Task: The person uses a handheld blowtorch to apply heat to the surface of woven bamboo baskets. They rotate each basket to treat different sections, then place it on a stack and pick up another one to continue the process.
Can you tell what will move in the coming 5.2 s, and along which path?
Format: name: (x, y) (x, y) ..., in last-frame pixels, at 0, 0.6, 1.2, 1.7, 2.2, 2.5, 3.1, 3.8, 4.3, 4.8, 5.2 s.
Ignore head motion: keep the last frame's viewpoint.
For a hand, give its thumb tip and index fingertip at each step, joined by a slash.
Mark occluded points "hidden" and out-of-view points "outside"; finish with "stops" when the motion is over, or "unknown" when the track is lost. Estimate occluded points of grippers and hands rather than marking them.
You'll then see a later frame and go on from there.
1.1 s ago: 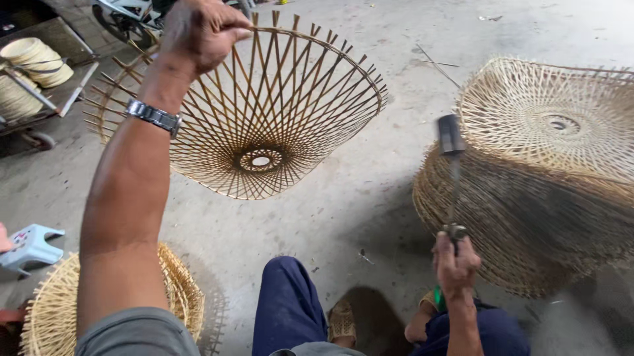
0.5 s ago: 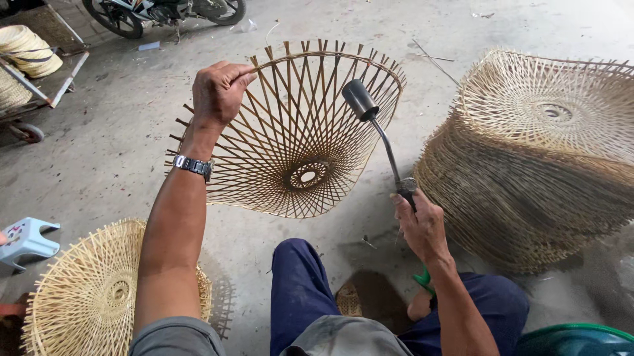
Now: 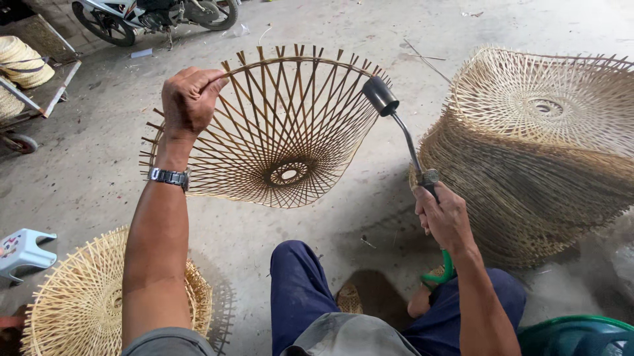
brown woven bamboo basket: (275, 138) (278, 136) (274, 124) (271, 119) (270, 117) (272, 114) (265, 107) (263, 99) (258, 93) (267, 83) (281, 68)
blowtorch with green hose: (408, 143) (395, 145) (433, 137) (436, 144) (441, 160) (444, 168) (442, 182) (436, 192) (420, 196) (404, 202) (390, 194)
left hand: (225, 77)/(222, 72) (207, 73)/(201, 66) (185, 60)/(178, 56) (150, 65)/(148, 59) (125, 77)/(125, 67) (115, 84)/(115, 74) (100, 95)/(104, 86) (90, 95)/(94, 90) (73, 90)/(91, 92) (76, 73)/(86, 70) (90, 60)/(100, 56)
right hand: (419, 185)/(421, 202) (413, 192)/(417, 211) (441, 182)/(443, 203) (442, 190)/(442, 207) (446, 202)/(446, 219) (451, 211)/(451, 228) (449, 226)/(447, 240) (438, 234)/(437, 248) (424, 237)/(425, 252) (411, 239)/(413, 254) (399, 229)/(401, 242)

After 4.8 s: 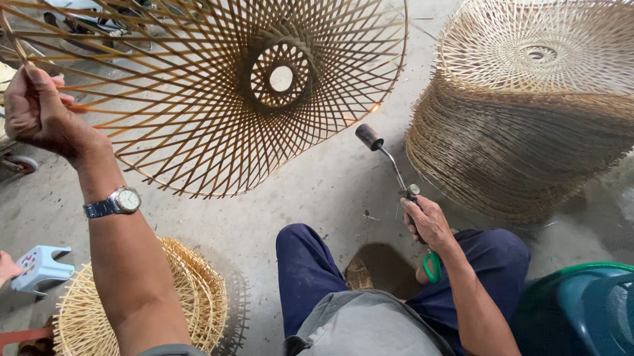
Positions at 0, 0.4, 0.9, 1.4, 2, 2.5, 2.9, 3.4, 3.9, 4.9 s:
brown woven bamboo basket: (238, 59) (249, 41) (251, 36) (256, 37) (261, 47) (252, 51) (248, 56) (241, 65) (236, 73) (233, 84)
blowtorch with green hose: (393, 165) (379, 159) (383, 162) (395, 154) (403, 143) (377, 142) (368, 150) (364, 146) (377, 127) (364, 149)
left hand: (30, 71)/(41, 66) (41, 54)/(52, 49) (50, 54)/(54, 45) (58, 49)/(69, 45) (70, 55)/(76, 51) (72, 65)/(77, 61) (72, 74)/(74, 70) (72, 91)/(72, 86) (70, 103)/(71, 99) (72, 113)/(71, 110)
right hand: (404, 201)/(408, 215) (392, 193)/(395, 205) (393, 201)/(396, 214) (402, 186)/(401, 198) (409, 190)/(407, 199) (392, 188)/(383, 189) (385, 190)/(376, 189) (381, 186)/(374, 185) (387, 171)/(386, 184) (386, 187)/(389, 201)

